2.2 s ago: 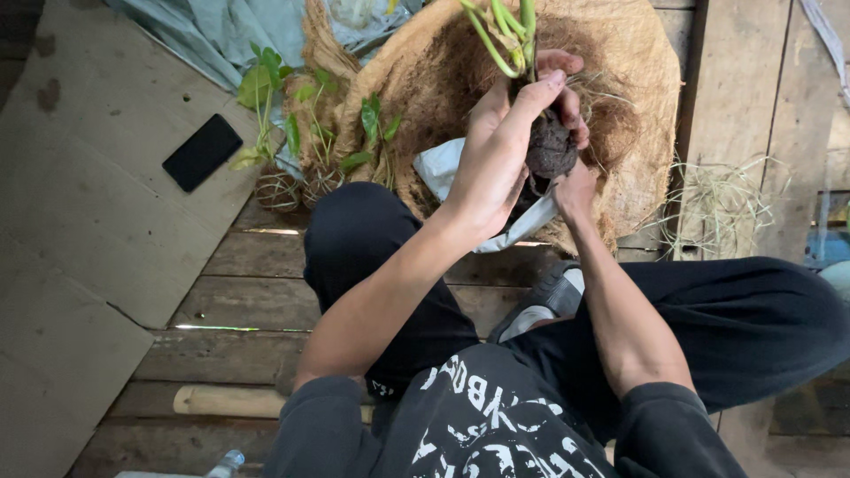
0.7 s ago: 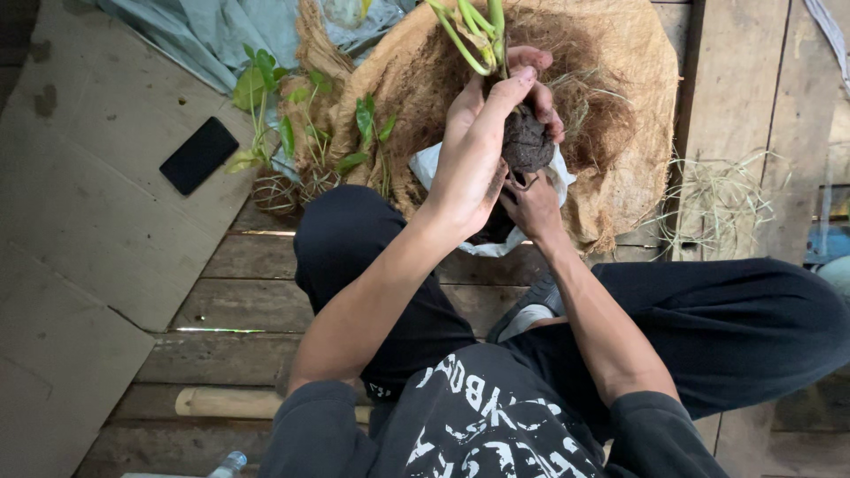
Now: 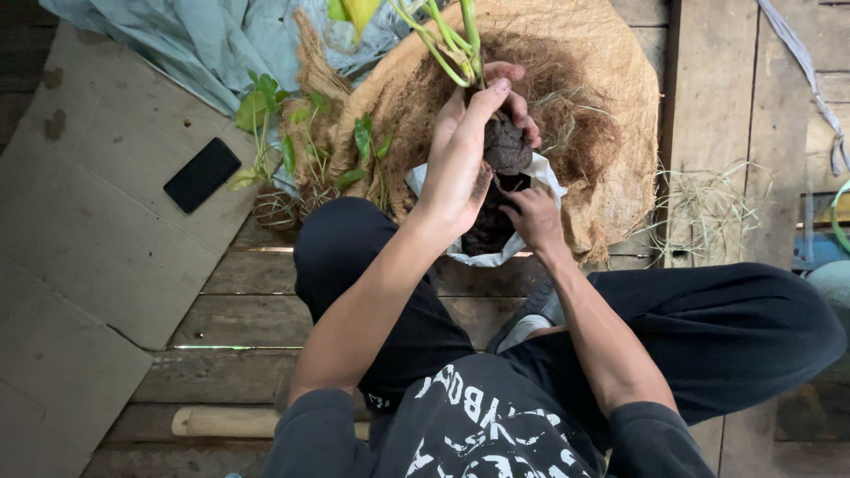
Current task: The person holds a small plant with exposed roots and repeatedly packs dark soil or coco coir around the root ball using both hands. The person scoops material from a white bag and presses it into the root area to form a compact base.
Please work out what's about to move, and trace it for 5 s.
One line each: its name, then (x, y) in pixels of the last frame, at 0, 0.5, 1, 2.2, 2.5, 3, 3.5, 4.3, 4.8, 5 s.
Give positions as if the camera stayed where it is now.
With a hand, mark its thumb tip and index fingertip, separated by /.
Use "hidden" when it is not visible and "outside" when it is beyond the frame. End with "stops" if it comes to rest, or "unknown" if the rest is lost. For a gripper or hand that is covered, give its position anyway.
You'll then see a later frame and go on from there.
leafy plant with soil root ball: (489, 101) (485, 92) (485, 92) (483, 63) (434, 52) (376, 49) (394, 43) (447, 30) (469, 30) (463, 33)
clump of dark soil: hidden (512, 171) (586, 124) (593, 113) (596, 111) (593, 116) (543, 139) (555, 134) (585, 121) (585, 119)
left hand: (500, 87)/(518, 78) (497, 74)/(517, 65) (527, 89)/(532, 71) (559, 98)/(548, 76) (493, 64)/(486, 52) (426, 52)/(427, 43) (441, 55)/(443, 45) (516, 44)/(501, 23) (528, 44)/(527, 31) (523, 54)/(516, 28)
right hand: (502, 208)/(508, 195) (525, 158)/(516, 154) (598, 120)/(593, 110) (600, 112)/(598, 99) (606, 115)/(604, 102) (602, 118)/(598, 103) (542, 144)/(536, 123) (545, 146)/(546, 117) (575, 134)/(583, 101) (574, 137)/(586, 101)

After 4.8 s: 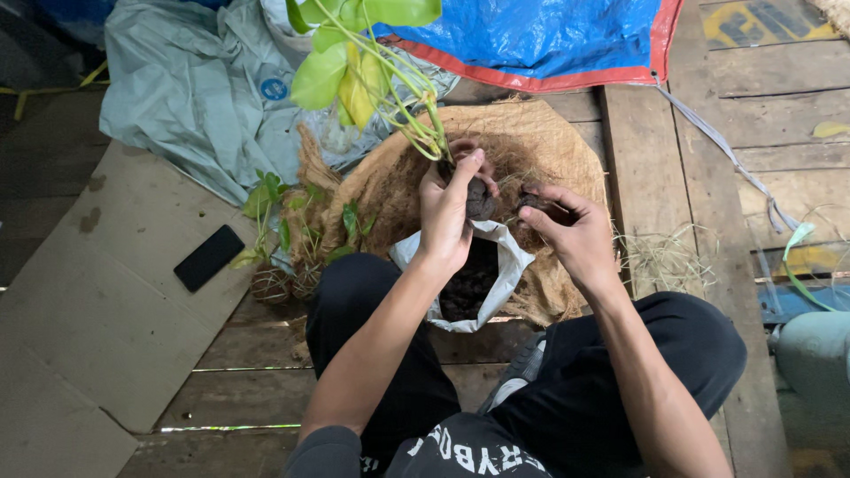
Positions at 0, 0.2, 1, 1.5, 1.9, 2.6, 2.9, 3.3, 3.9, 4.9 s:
leafy plant with soil root ball: (437, 149) (433, 150) (422, 158) (419, 159) (426, 157) (428, 157) (424, 156) (424, 156) (430, 158) (439, 160)
left hand: (477, 155)/(476, 148) (474, 161)/(469, 146) (466, 168)/(459, 151) (460, 171)/(449, 154) (460, 159)/(462, 152) (464, 164)/(462, 152) (460, 164)/(459, 152) (459, 164)/(459, 152) (463, 166)/(465, 156) (462, 164)/(476, 157)
right hand: (523, 213)/(527, 191) (523, 215)/(528, 191) (524, 205)/(525, 181) (523, 207)/(523, 186) (523, 206)/(523, 187) (532, 198)/(525, 187) (528, 198)/(523, 189) (530, 199)/(524, 190) (526, 203)/(523, 200) (526, 211)/(523, 190)

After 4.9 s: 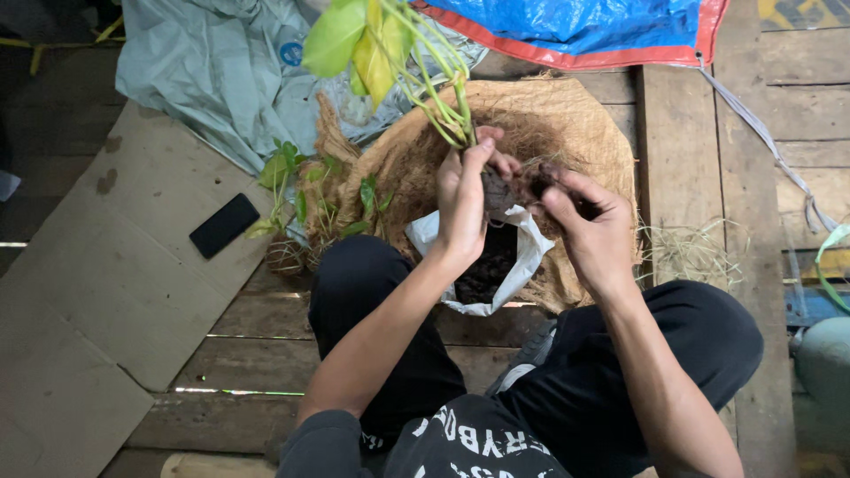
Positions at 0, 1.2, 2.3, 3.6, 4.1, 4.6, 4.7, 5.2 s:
leafy plant with soil root ball: (462, 138) (473, 150) (477, 154) (478, 158) (460, 156) stops
clump of dark soil: (541, 181) (529, 194) hidden hidden hidden hidden hidden hidden
right hand: (550, 197)/(548, 175) (520, 214)/(537, 187) (520, 230)/(539, 212) (516, 230)/(531, 204) (515, 229)/(523, 201) (524, 213)/(528, 202) (527, 211)/(533, 198) (506, 232)/(508, 204)

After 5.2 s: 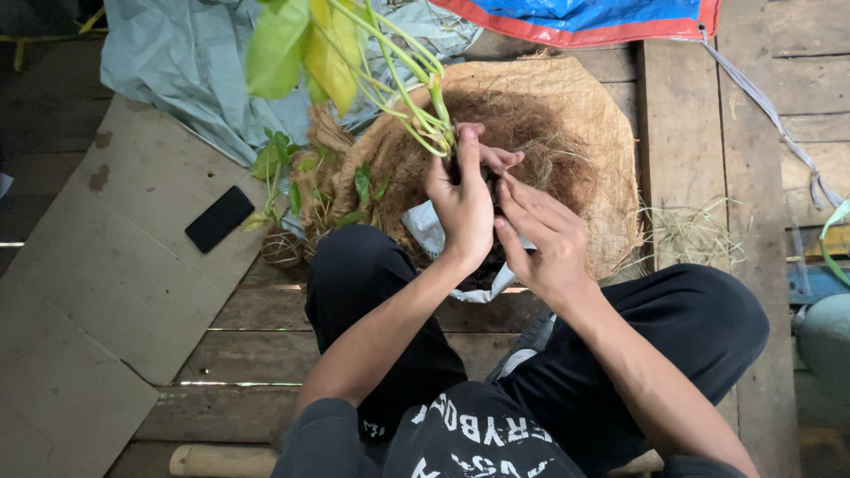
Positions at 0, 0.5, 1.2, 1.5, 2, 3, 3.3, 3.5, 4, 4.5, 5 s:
leafy plant with soil root ball: (445, 143) (460, 140) (465, 142) (463, 139) (451, 140) (412, 152) (410, 158) (412, 163) (428, 161) (449, 147) (485, 137)
left hand: (468, 135)/(482, 133) (481, 134)/(501, 127) (488, 135)/(505, 136) (484, 133)/(503, 134) (476, 130)/(498, 126) (434, 138)/(448, 133) (435, 142)/(453, 142) (435, 149)/(455, 152) (454, 147)/(473, 156) (476, 139)/(492, 134) (512, 159)/(522, 135)
right hand: (499, 218)/(499, 189) (507, 209)/(514, 179) (502, 219)/(510, 179) (500, 218)/(512, 174) (502, 218)/(524, 170) (503, 215)/(501, 189) (498, 231)/(488, 196) (508, 222)/(495, 194) (532, 216)/(503, 200) (501, 220)/(518, 173) (519, 214)/(526, 165)

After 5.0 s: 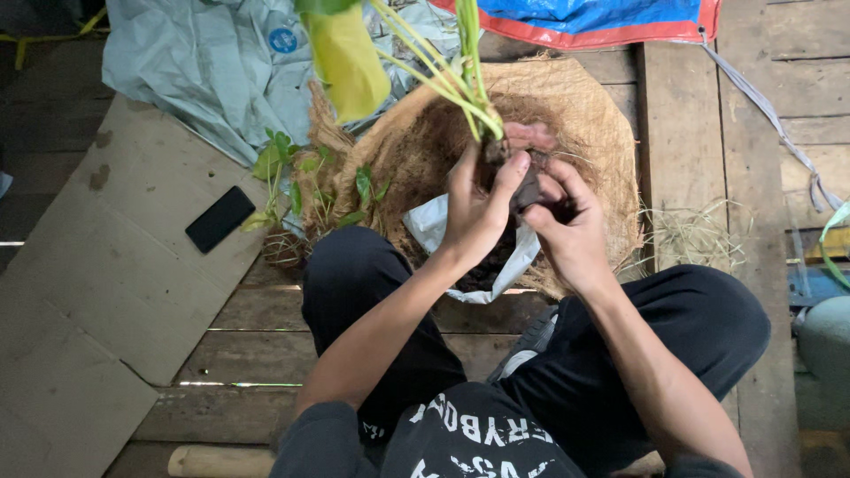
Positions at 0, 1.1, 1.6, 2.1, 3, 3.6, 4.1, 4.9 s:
leafy plant with soil root ball: (491, 134) (467, 120) (459, 123) stops
left hand: (519, 156)/(529, 132) (494, 127)/(503, 122) (487, 130)/(497, 122) (483, 132)/(493, 125) (487, 133)/(498, 126) (488, 133)/(497, 125) (486, 131)/(497, 124) (482, 129)/(494, 122)
right hand: (525, 211)/(532, 162) (481, 239)/(479, 223) (478, 236)/(474, 223) (487, 252)/(489, 235) (491, 244)/(487, 230) (493, 240)/(491, 228) (494, 240)/(497, 223) (500, 236)/(503, 220)

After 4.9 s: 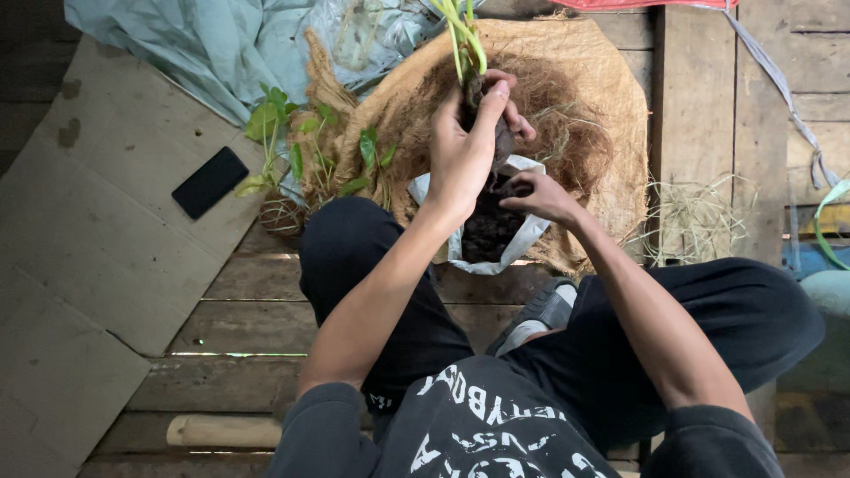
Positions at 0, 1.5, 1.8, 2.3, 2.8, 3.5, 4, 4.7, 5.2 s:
leafy plant with soil root ball: (475, 82) (501, 112) (505, 116) (504, 117) (498, 111) (489, 107) (496, 109) (515, 115) (517, 116)
clump of dark soil: (514, 190) (558, 148) (550, 148) (543, 156) (546, 153) (574, 130) (571, 139) (560, 151) (559, 149)
left hand: (502, 90)/(515, 82) (535, 123)/(542, 105) (541, 131)/(544, 114) (535, 129)/(538, 129) (531, 120)/(536, 116) (530, 120)/(533, 115) (532, 120)/(538, 114) (547, 134)/(547, 136) (545, 134)/(545, 134)
right hand: (503, 207)/(506, 188) (561, 163)/(559, 135) (553, 169)/(552, 134) (552, 172)/(545, 145) (552, 167)/(545, 148) (577, 145)/(572, 123) (569, 156)/(570, 125) (559, 173)/(563, 129) (560, 174)/(564, 134)

